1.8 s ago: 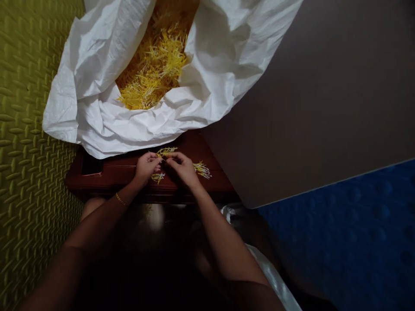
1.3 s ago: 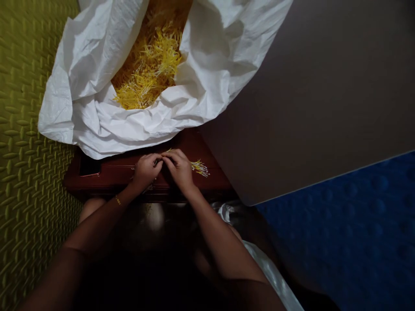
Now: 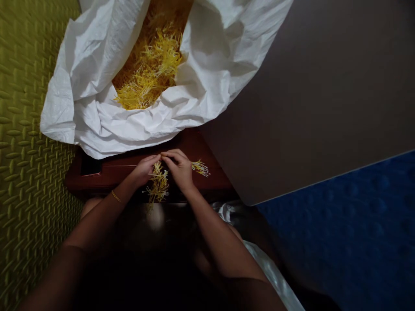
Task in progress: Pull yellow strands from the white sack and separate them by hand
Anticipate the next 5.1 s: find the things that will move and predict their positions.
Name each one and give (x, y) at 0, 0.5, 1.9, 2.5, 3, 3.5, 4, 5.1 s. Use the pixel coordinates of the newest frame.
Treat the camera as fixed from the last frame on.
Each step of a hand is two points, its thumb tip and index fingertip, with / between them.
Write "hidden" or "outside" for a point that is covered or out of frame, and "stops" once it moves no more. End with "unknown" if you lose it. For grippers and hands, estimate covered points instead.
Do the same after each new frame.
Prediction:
right hand: (164, 157)/(161, 155) (165, 157)/(163, 157) (172, 155)/(169, 157) (169, 156)/(168, 156) (167, 157)/(166, 157) (165, 158)/(165, 161) (167, 156)/(169, 159) (166, 158)/(164, 158)

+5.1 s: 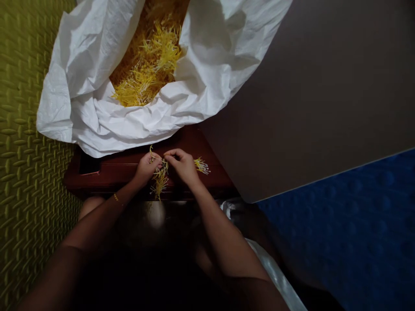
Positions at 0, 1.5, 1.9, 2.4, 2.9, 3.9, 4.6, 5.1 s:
right hand: (165, 156)/(163, 156) (160, 158)/(159, 159) (165, 155)/(165, 159) (163, 158)/(162, 159) (161, 157)/(158, 158) (198, 160)/(197, 158) (161, 158)/(159, 157) (161, 159)/(160, 160)

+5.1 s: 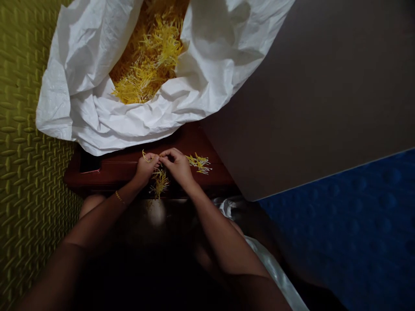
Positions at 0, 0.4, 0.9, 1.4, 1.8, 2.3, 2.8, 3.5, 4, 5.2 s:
tangled bunch of yellow strands: (159, 180) (161, 182) (158, 181) (154, 178) (151, 178) (164, 164) (162, 162) (155, 164) (158, 166) (155, 164)
left hand: (159, 158)/(159, 160) (161, 158)/(160, 160) (157, 153)/(157, 153) (150, 145)/(161, 148) (147, 144)/(161, 146) (153, 145)/(166, 152) (160, 161)/(161, 158) (160, 163)/(154, 157) (152, 160)/(151, 158) (155, 158)/(151, 154)
right hand: (162, 157)/(161, 159) (162, 159)/(159, 161) (197, 146)/(192, 145) (161, 162)/(160, 165) (152, 172)/(158, 178) (174, 155)/(176, 159) (175, 150)/(174, 153) (160, 161)/(156, 155) (174, 153)/(170, 151) (155, 157)/(153, 156)

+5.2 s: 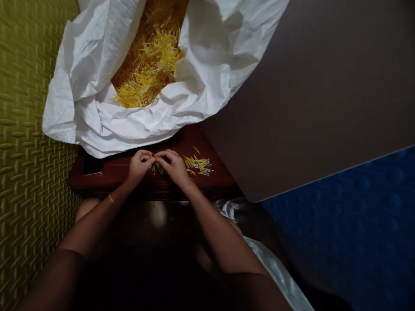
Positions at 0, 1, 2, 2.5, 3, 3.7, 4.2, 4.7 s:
tangled bunch of yellow strands: (156, 165) (162, 176) (149, 167) (149, 169) (152, 165) (153, 169) (152, 175) (154, 176)
left hand: (155, 159)/(152, 156) (157, 157)/(155, 159) (148, 151)/(148, 151) (148, 152)/(149, 152) (146, 150)/(146, 149) (154, 156)/(158, 151) (156, 158)/(157, 159) (158, 159)/(158, 159)
right hand: (156, 159)/(154, 157) (161, 154)/(162, 155) (163, 157)/(161, 158) (154, 162)/(153, 159) (165, 155)/(165, 152) (164, 157)/(161, 159) (161, 156)/(156, 154) (160, 155)/(157, 156)

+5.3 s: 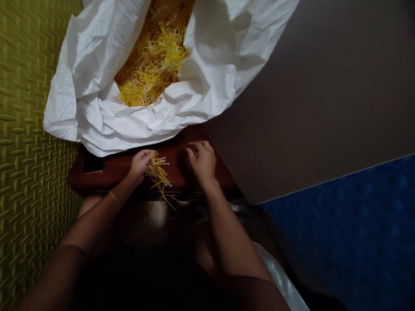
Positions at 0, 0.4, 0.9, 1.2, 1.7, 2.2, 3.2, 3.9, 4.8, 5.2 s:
left hand: (155, 153)/(155, 154) (156, 153)/(150, 155) (158, 156)/(154, 154) (160, 157)/(156, 154) (160, 155)/(158, 157) (159, 156)/(156, 157) (155, 153)/(152, 155) (161, 156)/(155, 156) (163, 157)/(160, 162) (161, 155)/(160, 158)
right hand: (188, 150)/(186, 146) (157, 162)/(154, 158) (160, 159)/(158, 156) (161, 158)/(159, 157) (159, 159)/(158, 156) (160, 158)/(159, 157) (190, 150)/(185, 150) (163, 155)/(162, 156) (164, 157)/(161, 158) (182, 146)/(179, 149)

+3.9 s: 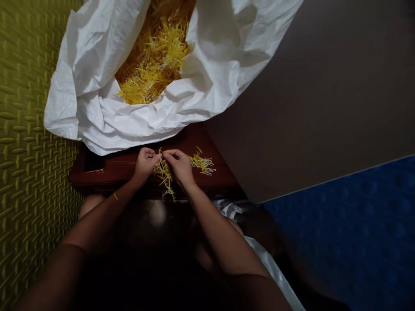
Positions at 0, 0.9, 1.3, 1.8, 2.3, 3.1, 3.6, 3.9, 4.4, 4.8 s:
tangled bunch of yellow strands: (164, 174) (164, 175) (166, 174) (163, 164) (165, 172) (163, 174) (167, 169) (164, 168) (168, 179) (164, 178)
left hand: (162, 155)/(156, 155) (164, 156)/(161, 160) (162, 153)/(161, 157) (156, 152)/(157, 154) (165, 156)/(160, 159) (164, 157)/(161, 159) (158, 153)/(159, 155) (157, 152)/(158, 153) (167, 162)/(160, 160) (163, 163)/(161, 165)
right hand: (164, 154)/(163, 155) (165, 155)/(162, 156) (183, 145)/(180, 147) (171, 153)/(168, 151) (166, 155)/(162, 156) (165, 155)/(162, 157) (200, 154)/(199, 153) (179, 151)/(177, 150) (165, 158)/(163, 157) (163, 158)/(159, 156)

